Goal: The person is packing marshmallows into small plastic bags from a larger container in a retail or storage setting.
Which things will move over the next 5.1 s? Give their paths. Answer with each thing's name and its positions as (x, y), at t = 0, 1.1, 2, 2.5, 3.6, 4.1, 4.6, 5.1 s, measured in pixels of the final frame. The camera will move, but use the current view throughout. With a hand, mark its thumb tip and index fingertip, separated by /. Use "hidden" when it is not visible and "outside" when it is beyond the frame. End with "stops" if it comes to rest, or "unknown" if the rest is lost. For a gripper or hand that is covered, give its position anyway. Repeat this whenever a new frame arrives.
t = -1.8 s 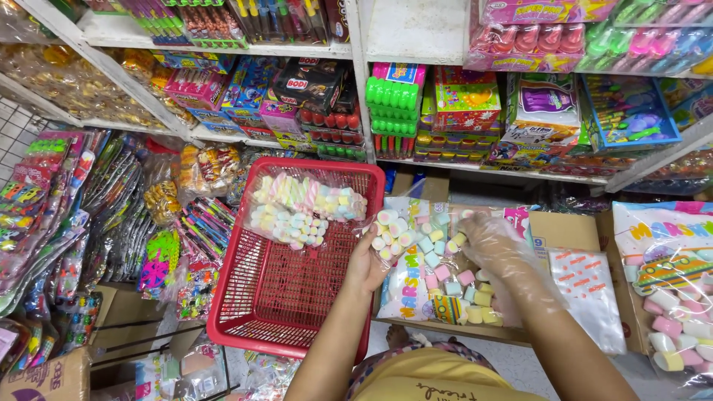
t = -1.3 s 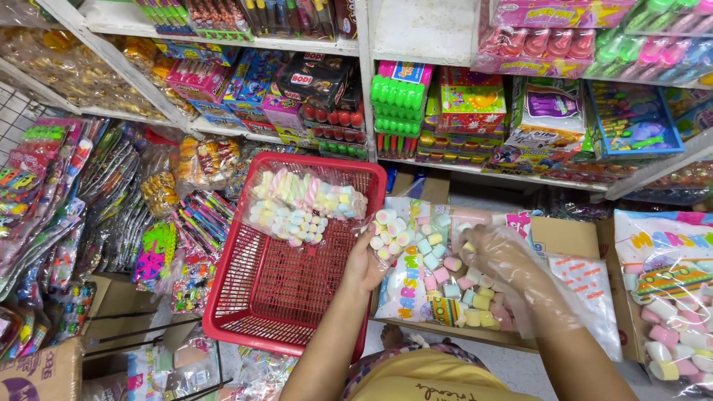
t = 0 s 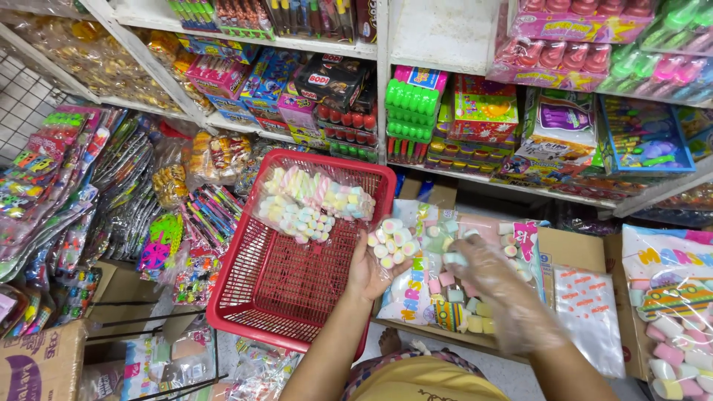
small clear bag of white and blue marshmallows: (393, 242) (443, 251) stops
handful of pale blue marshmallows: (455, 257) (467, 234) (466, 229) (469, 241) (473, 243) (469, 245) (469, 242) hidden
left hand: (361, 228)/(393, 221) (423, 240)/(436, 223) (446, 243)/(435, 231) (446, 245)/(437, 237) (438, 240)/(431, 228) (440, 236)/(430, 230) stops
right hand: (448, 266)/(448, 252) (483, 247)/(475, 232) (466, 235)/(467, 226) (468, 258)/(461, 247) (485, 250)/(471, 246) (477, 249)/(464, 240) (477, 241)/(474, 238) (482, 234)/(468, 240)

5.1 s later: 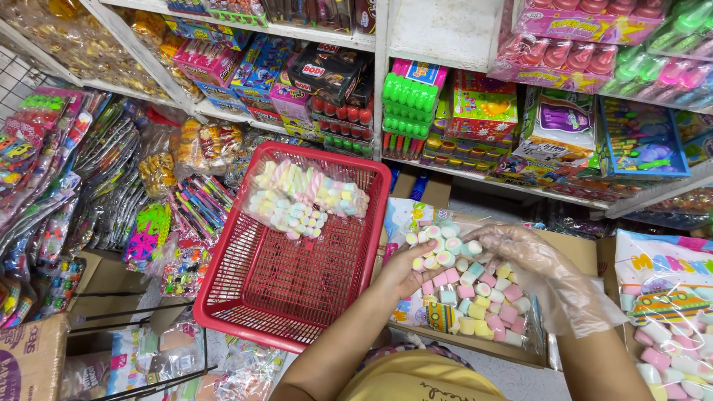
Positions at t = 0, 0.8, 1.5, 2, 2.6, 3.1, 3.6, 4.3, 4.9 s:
small clear bag of white and blue marshmallows: (439, 247) (438, 249) (437, 247) (431, 250) (410, 248) (304, 227) (316, 223) (338, 236) (338, 236)
left hand: (436, 240)/(426, 236) (437, 243)/(426, 237) (436, 243)/(424, 235) (427, 243)/(419, 233) (414, 259)/(410, 223) (305, 220)/(304, 220) (300, 221)/(297, 222) (287, 221)/(276, 221) (575, 396)/(575, 387)
right hand: (479, 238)/(464, 243) (481, 252)/(473, 252) (471, 259)/(464, 251) (482, 252)/(473, 253) (421, 237)/(425, 236) (462, 218)/(459, 211) (500, 283)/(490, 276) (530, 340)/(546, 311) (559, 333)/(564, 333)

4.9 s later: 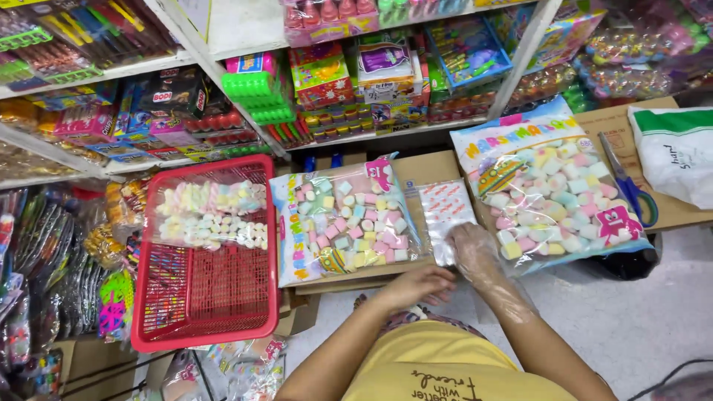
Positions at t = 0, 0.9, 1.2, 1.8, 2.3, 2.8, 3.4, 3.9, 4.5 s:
small clear bag for pink marshmallows: (446, 247) (464, 245) (419, 263) (285, 270) (289, 278) (276, 228) (288, 235) (306, 218) (302, 203)
left hand: (446, 282)/(453, 276) (449, 238)/(455, 238) (426, 249)/(423, 252) (283, 262)/(283, 266) (287, 264)/(287, 269) (275, 228)/(277, 231) (287, 235)/(288, 233) (303, 225)/(299, 218) (299, 216)/(299, 207)
right hand: (446, 240)/(451, 238) (458, 261)/(469, 235) (428, 259)/(434, 267) (323, 226)/(322, 194) (327, 212)/(321, 204) (337, 244)/(328, 230) (342, 213)/(337, 205) (321, 198)/(309, 183) (318, 189)/(298, 184)

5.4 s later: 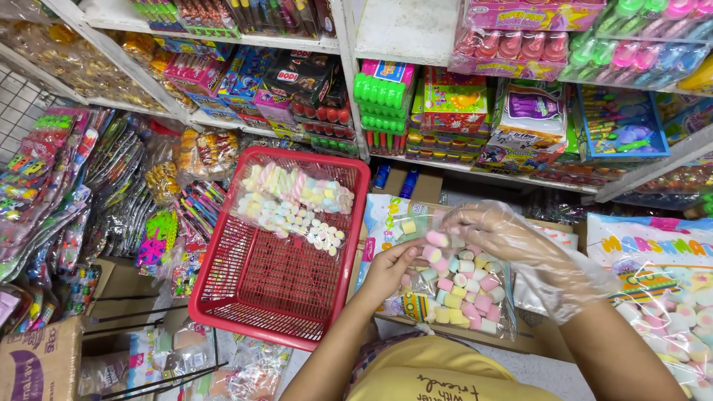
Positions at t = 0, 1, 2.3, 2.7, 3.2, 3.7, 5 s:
small clear bag for pink marshmallows: (436, 247) (427, 245) (426, 250) (427, 244) (424, 240) (421, 245) (414, 242)
handful of pink marshmallows: (436, 246) (425, 258) (427, 260) (427, 249) (422, 242) (419, 248) (411, 249)
left hand: (415, 249)/(425, 238) (377, 229)/(414, 221) (418, 233)/(419, 229) (413, 237)/(419, 230) (412, 243)/(415, 230) (413, 239)/(414, 233) (399, 225)/(405, 219)
right hand: (448, 229)/(442, 231) (449, 243)/(456, 242) (435, 253)/(431, 246) (441, 242)/(432, 236) (436, 241)/(432, 233) (426, 232)/(423, 225) (425, 251)/(417, 242)

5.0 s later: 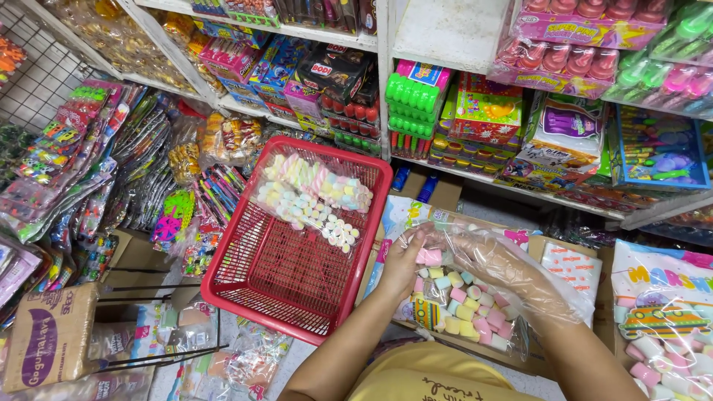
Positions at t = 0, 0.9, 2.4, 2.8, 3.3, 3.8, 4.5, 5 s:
small clear bag for pink marshmallows: (433, 248) (433, 253) (436, 255) (437, 259) (432, 261) (435, 256) (429, 252) (368, 234)
handful of pink marshmallows: (429, 255) (428, 255) (433, 260) (433, 262) (432, 260) (430, 259) (422, 254) (366, 235)
left hand: (420, 230)/(426, 224) (426, 230)/(430, 227) (433, 239)/(435, 243) (434, 249)/(435, 248) (423, 241)/(431, 243) (428, 238)/(431, 246) (426, 238)/(428, 239) (350, 219)/(376, 219)
right hand: (444, 259)/(436, 249) (447, 254)/(436, 240) (436, 254)/(435, 251) (438, 272)/(436, 263) (430, 266)/(431, 249) (438, 256)/(439, 252) (455, 274)/(439, 264) (469, 257)/(457, 241)

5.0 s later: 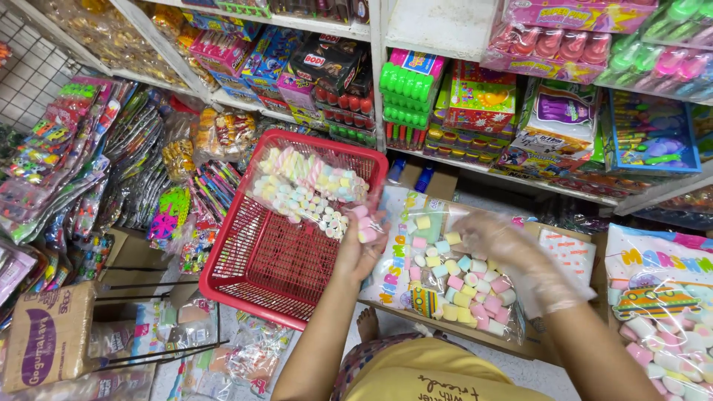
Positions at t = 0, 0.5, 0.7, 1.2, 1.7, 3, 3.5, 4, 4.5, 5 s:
small clear bag for pink marshmallows: (367, 224) (360, 228) (350, 227) (368, 228) (404, 244) (426, 241) (421, 234) (423, 234) (433, 278) (417, 243)
handful of pink marshmallows: (364, 225) (357, 231) (347, 229) (366, 229) (397, 242) (418, 243) (414, 235) (418, 235) (431, 276) (414, 243)
handful of yellow marshmallows: hidden hidden hidden (446, 262) (460, 240) (468, 227) (461, 225) (465, 227) (508, 258) hidden
left hand: (349, 209)/(374, 209) (342, 216)/(368, 218) (334, 212)/(361, 213) (352, 212)/(381, 215) (386, 227)/(408, 222) (416, 236)/(423, 225) (412, 228)/(421, 220) (404, 221)/(421, 215) (423, 259)/(434, 256) (404, 229)/(412, 224)
right hand: (467, 245)/(455, 229) (424, 234)/(413, 219) (434, 238)/(426, 231) (445, 275)/(441, 260) (456, 252)/(449, 234) (470, 241)/(449, 222) (460, 247)/(454, 235) (464, 247)/(458, 243) (488, 250)/(501, 245) (428, 309)/(435, 309)

